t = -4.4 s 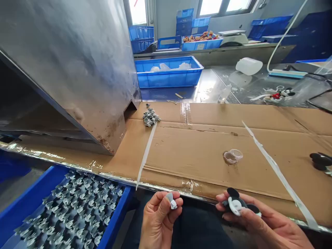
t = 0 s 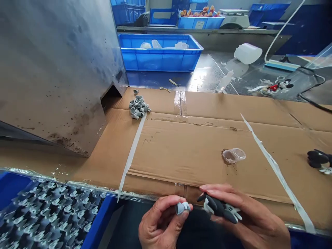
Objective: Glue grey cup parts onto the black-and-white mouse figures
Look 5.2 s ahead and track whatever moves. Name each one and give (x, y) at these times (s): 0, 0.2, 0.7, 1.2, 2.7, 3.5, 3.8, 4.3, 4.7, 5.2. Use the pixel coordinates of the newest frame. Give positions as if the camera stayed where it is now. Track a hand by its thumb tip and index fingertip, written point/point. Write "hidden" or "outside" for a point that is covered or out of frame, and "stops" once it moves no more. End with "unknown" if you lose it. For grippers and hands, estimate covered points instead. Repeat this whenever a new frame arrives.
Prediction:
black-and-white mouse figure: (219, 208) (216, 210) (213, 210) (211, 210) stops
right hand: (213, 212)/(207, 195) (212, 214)/(203, 197) (207, 211)/(199, 195) (206, 212)/(198, 196) (202, 213)/(197, 198) (203, 219)/(198, 203) (204, 221)/(198, 202) (205, 219)/(199, 200) (203, 220)/(198, 201) (202, 219)/(199, 200)

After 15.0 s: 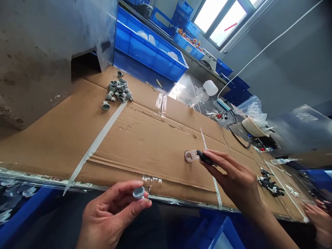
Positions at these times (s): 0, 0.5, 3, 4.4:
black-and-white mouse figure: (205, 158) (203, 156) (169, 197) (166, 196)
grey cup part: (139, 193) (138, 193) hidden (148, 195)
right hand: (205, 160)/(201, 152) (201, 158)/(200, 151) (167, 200)/(166, 186) (167, 199)/(162, 187)

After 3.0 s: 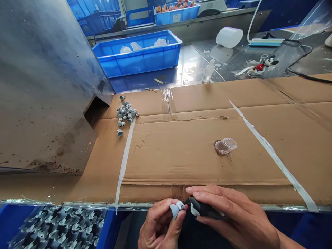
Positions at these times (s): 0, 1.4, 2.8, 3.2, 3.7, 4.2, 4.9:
black-and-white mouse figure: (203, 209) (199, 209) stops
right hand: (204, 212)/(195, 197) (200, 213)/(191, 198) (199, 215)/(187, 202) (200, 208)/(188, 201) (198, 212)/(185, 204) (199, 212)/(187, 200) (199, 211)/(188, 201)

